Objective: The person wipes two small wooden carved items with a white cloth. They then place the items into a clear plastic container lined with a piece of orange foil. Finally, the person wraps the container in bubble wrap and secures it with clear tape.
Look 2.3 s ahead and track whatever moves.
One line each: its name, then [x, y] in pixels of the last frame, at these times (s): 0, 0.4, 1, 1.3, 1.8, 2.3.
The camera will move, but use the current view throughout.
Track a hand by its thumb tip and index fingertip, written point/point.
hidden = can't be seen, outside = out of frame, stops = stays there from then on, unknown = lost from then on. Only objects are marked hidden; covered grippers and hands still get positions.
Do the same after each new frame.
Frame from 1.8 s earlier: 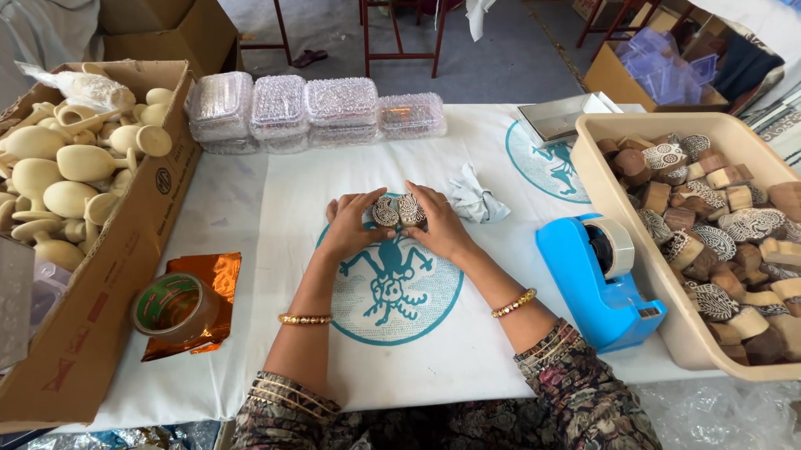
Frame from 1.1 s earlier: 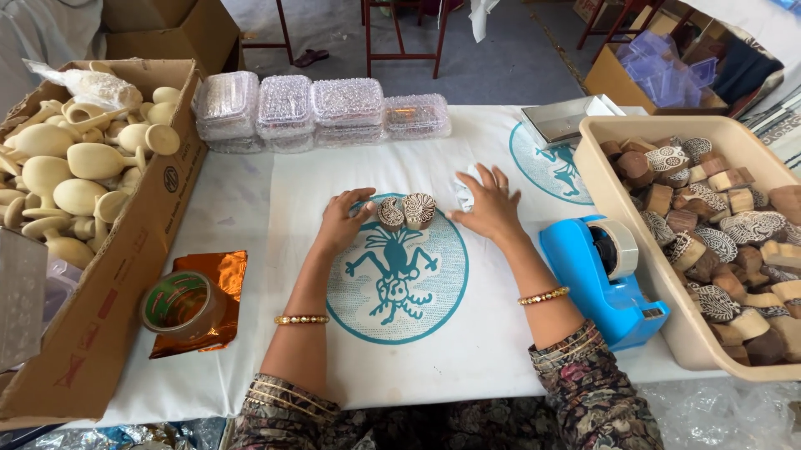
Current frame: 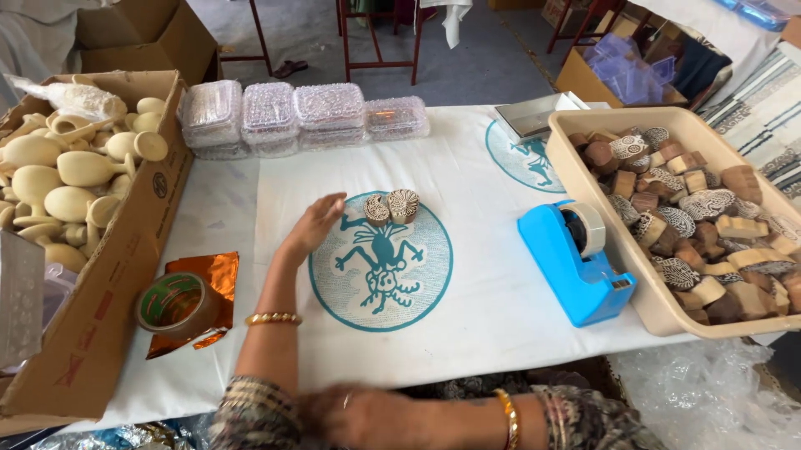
white wiping cloth: [383, 238] [302, 296] [317, 312] [325, 321] [336, 333] [341, 327]
left hand: [345, 202]/[344, 196] [320, 335]/[312, 300] [355, 241]/[355, 201] [356, 198]/[348, 182] [339, 175]/[340, 161] [335, 180]/[340, 175]
right hand: [347, 416]/[314, 408] [338, 297]/[299, 294] [276, 392]/[264, 364] [309, 374]/[300, 325] [351, 363]/[329, 300] [468, 312]/[459, 256]

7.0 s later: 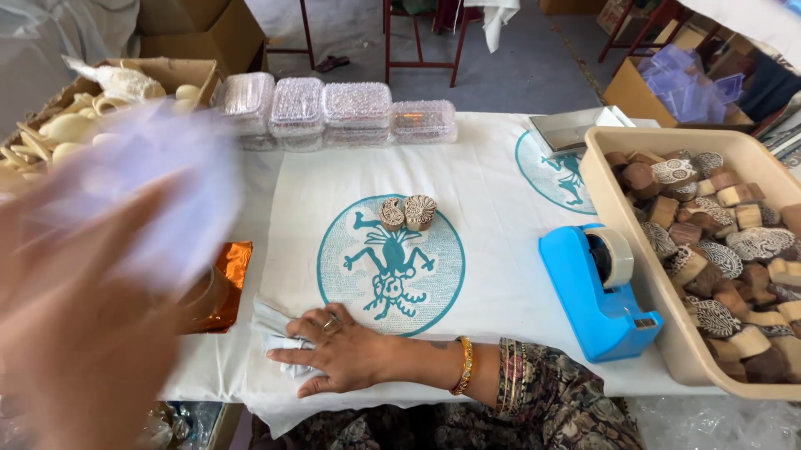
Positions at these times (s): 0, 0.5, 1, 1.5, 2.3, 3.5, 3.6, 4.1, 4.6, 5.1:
small carved wooden block: [392, 215] [392, 215] [393, 211] [448, 193] [452, 181] [452, 181] [452, 181] [452, 181] [456, 189] [454, 189]
larger oval carved wooden block: [419, 212] [419, 212] [419, 212] [419, 212] [419, 212] [419, 212] [419, 212] [419, 212] [466, 192] [465, 194]
white wiping cloth: [282, 337] [320, 337] stops
clear plastic container with hinged lid: [156, 200] [347, 159] [343, 185] [387, 203] [375, 174] [383, 205] [383, 206] stops
left hand: [162, 249]/[190, 152] [352, 185]/[363, 136] [342, 222]/[333, 161] [383, 243]/[382, 167] [345, 166]/[372, 165] [358, 180]/[397, 207] [358, 183]/[396, 209] [361, 174]/[377, 179] [353, 168]/[366, 171] [356, 198]/[360, 167]
right hand: [303, 398]/[274, 357] [341, 352]/[321, 351] [383, 231]/[384, 200] [440, 205]/[446, 172] [409, 189]/[427, 150] [416, 234]/[407, 193] [418, 226]/[407, 191] [416, 186]/[420, 185] [457, 221]/[469, 171] [462, 226]/[462, 160]

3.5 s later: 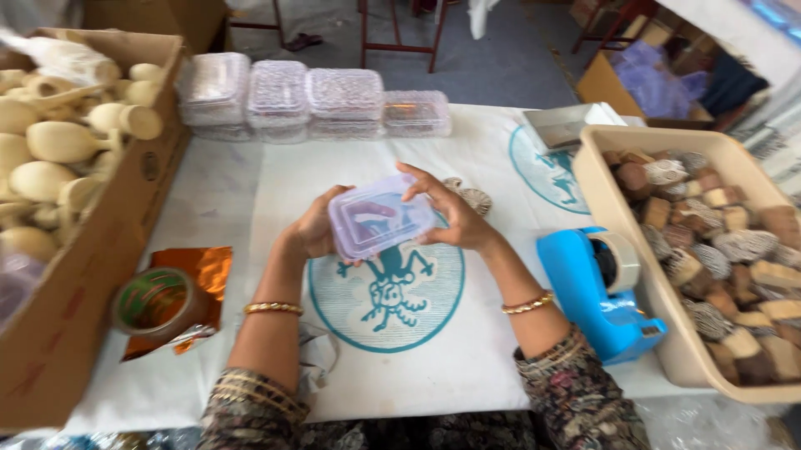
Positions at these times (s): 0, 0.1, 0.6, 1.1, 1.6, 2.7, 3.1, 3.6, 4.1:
small carved wooden block: [452, 188] [452, 188] [452, 188] [450, 193] [450, 194] [400, 224] stops
larger oval carved wooden block: [473, 202] [473, 202] [473, 202] [467, 201] [465, 203] [429, 235] stops
white wiping cloth: [313, 356] [313, 356] [313, 356] [313, 356] [313, 356] [248, 385] [262, 366] stops
clear plastic container with hinged lid: [382, 216] [382, 217] [383, 219] [380, 216] [381, 219] [333, 248] stops
brown tape roll: [159, 306] [159, 306] [159, 306] [159, 306] [159, 306] [159, 306] [190, 293] [186, 285] [184, 292]
left hand: [348, 185]/[389, 213] [348, 188]/[388, 215] [351, 178]/[367, 182] [340, 170]/[354, 173] [344, 203]/[347, 169] [162, 348]/[164, 321] [186, 327]/[170, 287] [180, 330]/[178, 308] [181, 331]/[180, 306]
right hand: [415, 246]/[405, 201] [418, 237]/[405, 199] [409, 190]/[413, 189] [449, 225]/[460, 173] [455, 231]/[456, 162] [279, 439]/[230, 396] [234, 277]/[213, 260] [231, 265]/[207, 248] [214, 267]/[214, 251]

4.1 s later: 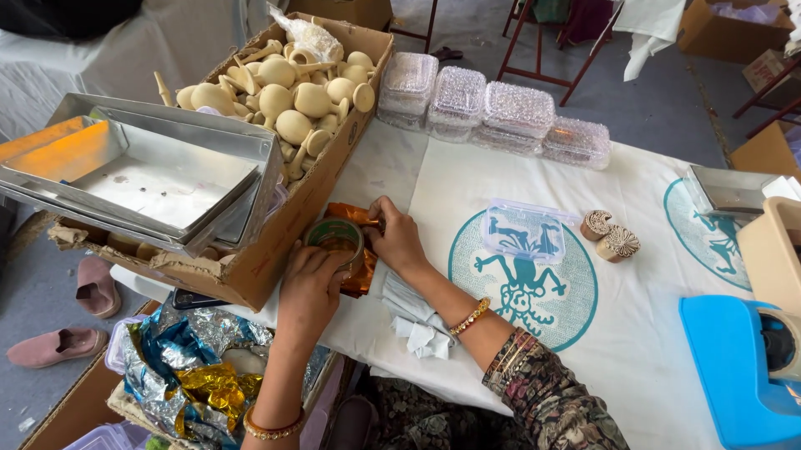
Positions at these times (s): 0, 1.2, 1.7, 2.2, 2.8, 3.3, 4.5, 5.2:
orange foil sheet: [357, 238] [362, 240] [364, 233] [389, 215] [387, 212] [365, 213] [394, 197] [534, 207]
orange foil sheet with silver back: hidden hidden hidden [347, 253] [359, 256] [358, 252] [352, 231] [352, 231]
left hand: [342, 274]/[348, 253] [340, 276]/[347, 255] [342, 276]/[345, 257] [344, 274]/[344, 254] [340, 273]/[342, 257] [351, 263]/[347, 246] [342, 274]/[339, 246] [519, 226]/[497, 156]
right hand: [368, 229]/[373, 215] [369, 220]/[372, 216] [373, 214]/[378, 208] [422, 186]/[421, 186] [381, 216]/[379, 203] [364, 242]/[361, 218] [393, 198]/[378, 192] [555, 190]/[561, 184]

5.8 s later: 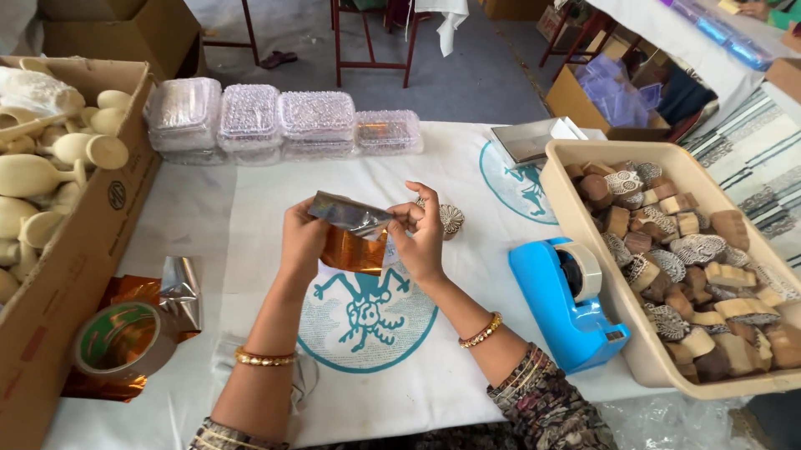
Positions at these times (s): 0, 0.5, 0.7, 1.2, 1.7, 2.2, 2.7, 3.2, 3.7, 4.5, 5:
clear plastic container with hinged lid: [350, 257] [350, 257] [350, 257] [350, 257] [350, 257] [350, 257] [350, 257] [350, 257] [365, 243] [357, 238] [368, 238]
orange foil sheet: [353, 234] [361, 236] [360, 235] [358, 228] [370, 221] [357, 215] [373, 223] [379, 227] [420, 200] [355, 245] [366, 240]
left hand: [336, 219]/[341, 204] [325, 207]/[316, 203] [323, 202]/[315, 205] [325, 200]/[320, 204] [351, 218]/[355, 206] [342, 216]/[341, 201] [350, 214]/[348, 207] [357, 214]/[357, 211] [346, 281]/[357, 199] [331, 211]/[307, 185] [360, 254]/[363, 236]
right hand: [390, 220]/[407, 185] [397, 214]/[410, 211] [401, 208]/[401, 210] [392, 217]/[406, 212] [407, 210]/[414, 209] [380, 224]/[386, 223] [391, 219]/[397, 216] [389, 220]/[408, 191] [430, 191]/[430, 196] [368, 259]/[363, 250] [374, 248]/[372, 238]

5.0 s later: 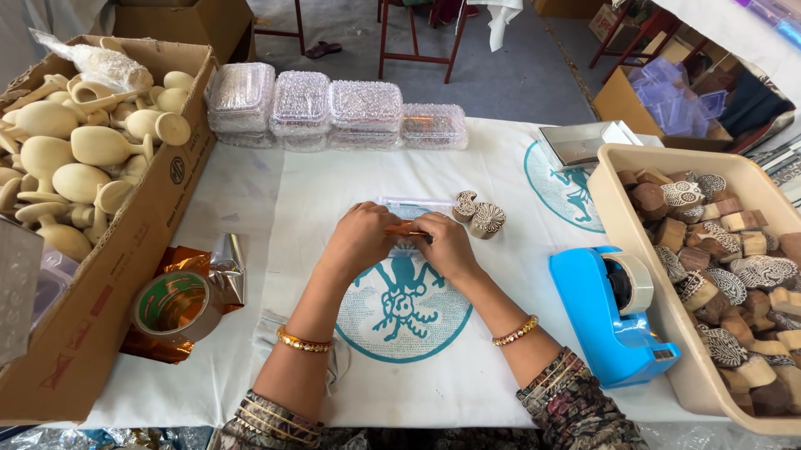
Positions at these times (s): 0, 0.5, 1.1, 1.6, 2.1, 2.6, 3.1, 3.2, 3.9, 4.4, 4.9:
clear plastic container with hinged lid: [407, 228] [409, 229] [410, 228] [410, 229] [411, 230] [411, 229] [413, 227] [414, 227] [414, 225] [419, 218] [423, 224]
left hand: [398, 243]/[402, 225] [382, 233]/[388, 226] [380, 240]/[396, 222] [386, 240]/[392, 230] [388, 240]/[391, 236] [383, 237]/[390, 235] [388, 232]/[390, 229] [392, 229]/[393, 227] [381, 227]/[392, 226] [377, 235]/[397, 211] [396, 246]/[404, 249]
right hand: [410, 238]/[409, 228] [427, 228]/[419, 220] [432, 238]/[422, 235] [425, 245]/[418, 230] [431, 246]/[420, 241] [428, 237]/[418, 231] [416, 247]/[415, 229] [421, 238]/[419, 224] [430, 234]/[426, 229] [440, 233]/[432, 230] [442, 243]/[433, 238]

